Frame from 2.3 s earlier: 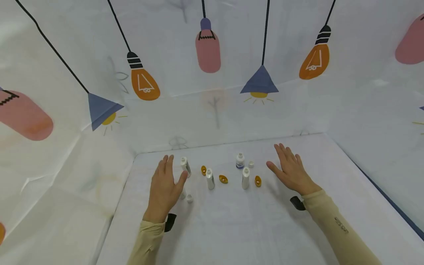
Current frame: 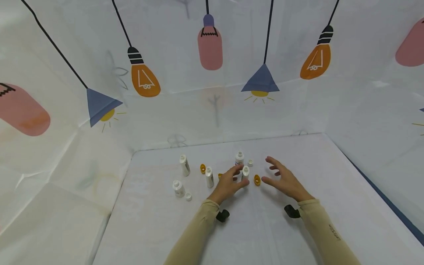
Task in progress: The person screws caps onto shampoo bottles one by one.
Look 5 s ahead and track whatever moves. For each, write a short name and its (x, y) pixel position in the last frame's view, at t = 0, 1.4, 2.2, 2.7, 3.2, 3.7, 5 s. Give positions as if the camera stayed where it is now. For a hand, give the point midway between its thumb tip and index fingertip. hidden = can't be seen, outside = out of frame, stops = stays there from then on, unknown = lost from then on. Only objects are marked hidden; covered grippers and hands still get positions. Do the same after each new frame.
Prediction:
orange bottle cap: (257, 180) (257, 179) (259, 177) (259, 176) (261, 172) (262, 169) (259, 172)
right hand: (266, 169) (258, 181) (260, 179) (261, 177) (263, 175) (264, 172) (261, 174)

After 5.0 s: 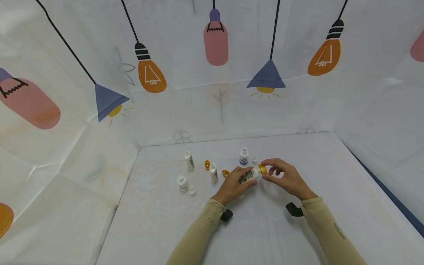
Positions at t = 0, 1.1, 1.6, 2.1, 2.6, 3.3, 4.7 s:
orange bottle cap: (263, 169) (262, 170) (262, 170) (261, 169) (262, 172) (263, 175) (266, 178)
left hand: (257, 176) (258, 177) (259, 177) (259, 178) (259, 180) (259, 180) (262, 183)
right hand: (265, 172) (264, 173) (265, 173) (264, 173) (263, 175) (265, 176) (270, 180)

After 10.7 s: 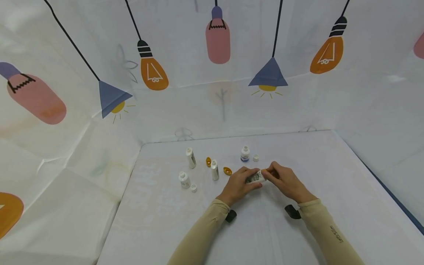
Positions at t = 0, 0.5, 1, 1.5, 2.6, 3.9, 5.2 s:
orange bottle cap: (264, 171) (263, 172) (264, 173) (264, 173) (263, 171) (262, 170) (262, 162)
left hand: (262, 180) (262, 178) (261, 179) (262, 180) (261, 177) (261, 177) (264, 169)

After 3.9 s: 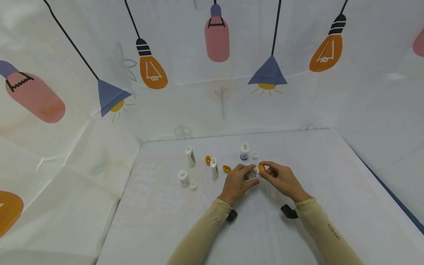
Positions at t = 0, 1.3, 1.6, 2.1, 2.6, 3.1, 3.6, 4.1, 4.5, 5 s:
tall white shampoo bottle: (252, 174) (255, 167) (259, 161) (268, 157) (275, 154) (280, 152) stops
orange bottle cap: (262, 169) (261, 161) (265, 154) (272, 150) (278, 147) (284, 145) stops
left hand: (260, 175) (263, 167) (267, 160) (276, 156) (282, 153) (287, 150) (287, 151) (284, 155) (278, 157) (272, 164)
right hand: (262, 171) (269, 171) (277, 173) (285, 172) (292, 170) (293, 168) (292, 168) (291, 170) (288, 171) (286, 172)

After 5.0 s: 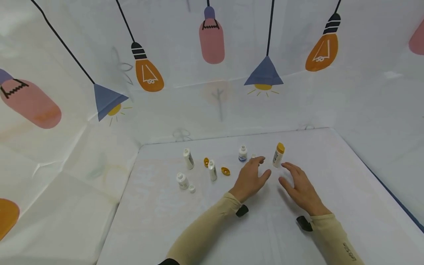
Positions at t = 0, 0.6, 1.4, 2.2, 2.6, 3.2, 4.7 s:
short white bottle with blue label: (242, 153) (242, 153) (242, 153) (242, 154) (243, 154) (243, 158) (241, 173)
left hand: (270, 165) (243, 152) (247, 151) (247, 154) (247, 155) (248, 159) (245, 174)
right hand: (284, 173) (276, 174) (266, 167) (257, 156) (256, 156) (254, 158) (253, 162)

